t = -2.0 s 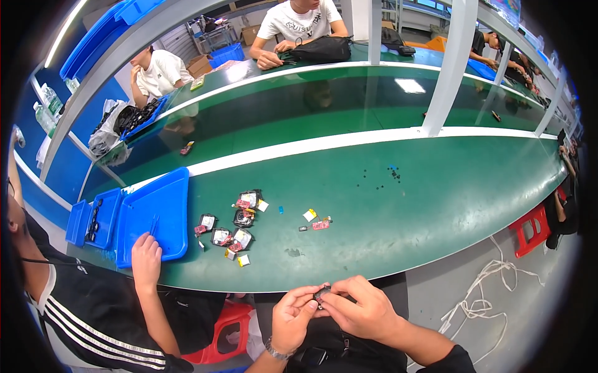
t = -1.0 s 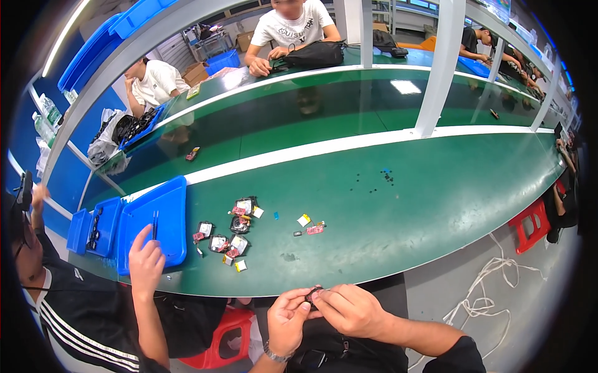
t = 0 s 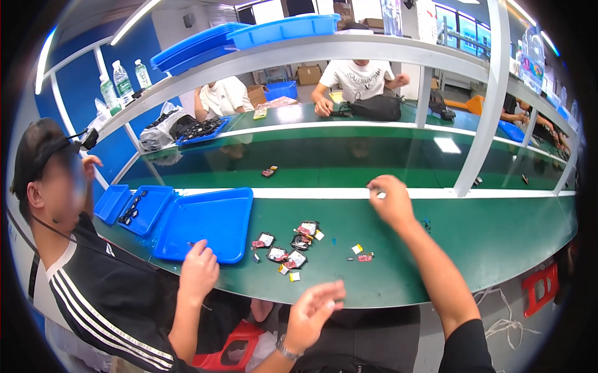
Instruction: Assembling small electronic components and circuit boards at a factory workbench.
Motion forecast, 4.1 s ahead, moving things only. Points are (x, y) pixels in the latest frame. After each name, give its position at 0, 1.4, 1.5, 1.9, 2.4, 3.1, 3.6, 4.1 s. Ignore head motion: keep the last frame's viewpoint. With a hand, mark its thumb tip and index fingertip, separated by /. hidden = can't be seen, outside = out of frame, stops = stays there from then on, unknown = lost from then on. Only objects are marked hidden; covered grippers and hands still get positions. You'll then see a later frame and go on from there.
small black module with red circuit board: (380, 194) (459, 183) stops
small black module with red circuit board: (295, 260) (381, 287) (380, 285) (381, 286) (380, 287) (371, 300) (367, 310) (367, 310)
left hand: (331, 303)/(332, 283) (354, 301)/(359, 291) (355, 299)/(358, 290) (362, 297)/(367, 286) (365, 291)/(370, 281) (357, 308)/(363, 293) (350, 317)/(354, 305) (349, 317)/(351, 306)
right hand: (374, 192)/(372, 186) (381, 300)/(380, 289) (378, 301)/(379, 293) (378, 295)/(381, 291) (379, 296)/(377, 292) (369, 308)/(374, 303) (365, 322)/(367, 318) (365, 320)/(365, 317)

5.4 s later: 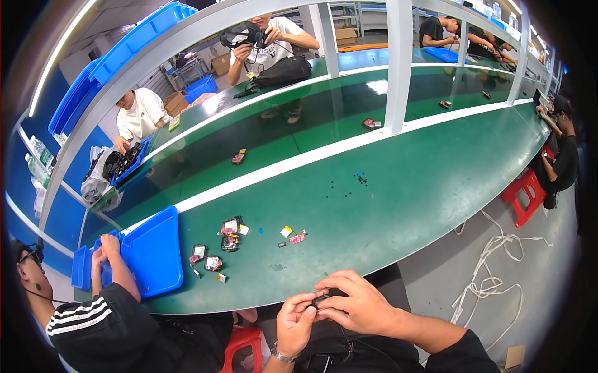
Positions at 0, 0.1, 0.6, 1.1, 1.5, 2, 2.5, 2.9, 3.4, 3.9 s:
small black module with red circuit board: (320, 300) (319, 300) (317, 298) (321, 293) (320, 286) (325, 273) (327, 268) (361, 238) (360, 237) (354, 238)
left hand: (312, 308)/(309, 295) (312, 308)/(310, 295) (306, 305)/(303, 295) (306, 304)/(307, 293) (311, 295)/(309, 287) (310, 280)/(310, 275) (308, 275)/(309, 272) (216, 212)/(219, 207) (109, 49)/(110, 49) (321, 183)/(323, 177)
right hand: (323, 312)/(325, 304) (323, 312)/(325, 303) (317, 313)/(309, 305) (318, 310)/(314, 302) (321, 300)/(315, 292) (322, 287)/(316, 279) (323, 284)/(316, 275) (352, 241)/(349, 237) (353, 238)/(351, 234) (348, 240)/(347, 238)

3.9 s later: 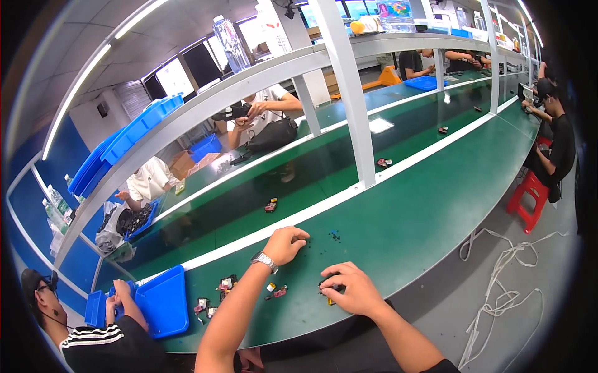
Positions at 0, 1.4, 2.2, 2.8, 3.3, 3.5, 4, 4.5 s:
left hand: (303, 242)/(305, 236) (306, 290)/(300, 283) (310, 291)/(305, 275) (310, 290)/(305, 274) (310, 289)/(304, 268) (311, 288)/(303, 266) (311, 289)/(305, 267) (311, 292)/(307, 269)

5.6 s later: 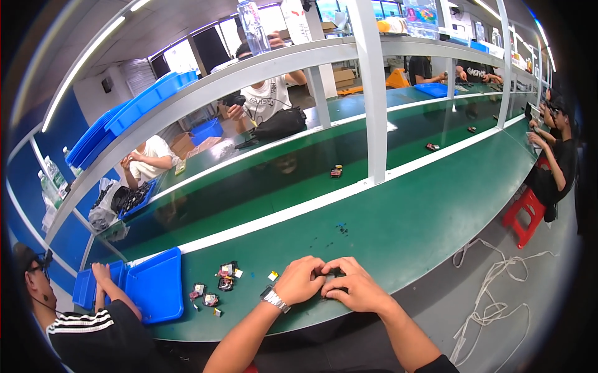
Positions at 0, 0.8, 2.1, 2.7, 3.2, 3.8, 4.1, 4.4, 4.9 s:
small black module with red circuit board: (331, 274) (306, 350) (312, 353) (309, 351) (310, 348) (307, 347) (307, 346) (306, 355) (244, 220)
left hand: (323, 279)/(323, 271) (305, 357)/(309, 341) (308, 358)/(314, 347) (305, 357)/(310, 347) (306, 355)/(308, 344) (307, 354)/(309, 342) (306, 353)/(308, 341) (306, 354)/(308, 344) (243, 215)/(244, 211)
right hand: (328, 297)/(324, 296) (317, 361)/(313, 356) (317, 363)/(312, 354) (313, 359)/(309, 352) (319, 355)/(314, 349) (318, 353)/(311, 348) (314, 351)/(308, 346) (311, 354)/(306, 348) (337, 288)/(338, 281)

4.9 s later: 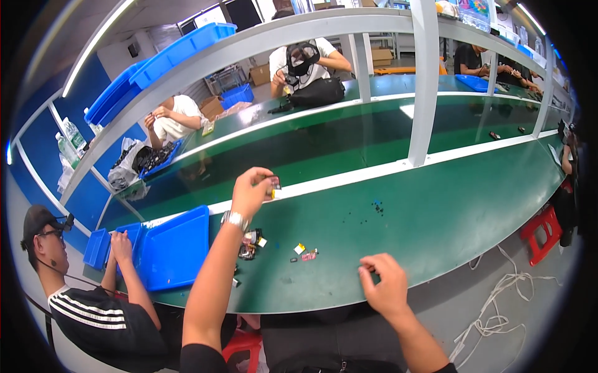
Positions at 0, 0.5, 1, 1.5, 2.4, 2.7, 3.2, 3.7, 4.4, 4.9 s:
small black module with red circuit board: (272, 186) (292, 168) stops
small black module with red circuit board: (225, 268) (225, 268) (225, 268) (234, 273) (309, 277) (313, 279) (319, 288) hidden hidden (326, 322)
left hand: (270, 181)/(271, 176) (264, 167)/(260, 160) (248, 310)/(249, 306) (255, 293)/(244, 277) (312, 282)/(307, 272) (310, 277)/(309, 268) (314, 289)/(314, 272) (295, 307)/(299, 300) (304, 307)/(304, 302) (319, 327)/(323, 311)
right hand: (362, 271)/(365, 264) (358, 272)/(361, 264) (305, 274)/(300, 261) (286, 287)/(284, 280) (321, 277)/(319, 269) (323, 279)/(321, 272) (326, 305)/(321, 295) (309, 314)/(308, 306) (318, 320)/(317, 312) (331, 330)/(333, 325)

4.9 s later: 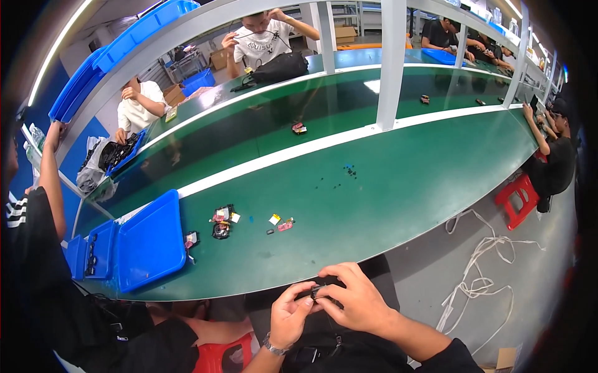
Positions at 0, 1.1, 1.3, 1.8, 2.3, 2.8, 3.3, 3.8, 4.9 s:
small black module with red circuit board: (316, 292) (313, 290) (313, 290) (314, 287) (313, 267) (311, 265) (314, 257) (325, 252) (318, 255)
left hand: (309, 299)/(310, 282) (303, 299)/(305, 285) (304, 298)/(305, 284) (304, 296)/(302, 284) (300, 275)/(300, 268) (298, 272)/(298, 266) (274, 254)/(275, 251) (121, 24)/(120, 26) (312, 182)/(311, 181)
right hand: (322, 301)/(323, 294) (315, 306)/(312, 297) (316, 303)/(313, 296) (316, 303)/(312, 293) (310, 282)/(307, 270) (309, 281)/(303, 270) (317, 263)/(312, 256) (325, 250)/(321, 245) (315, 251)/(312, 247)

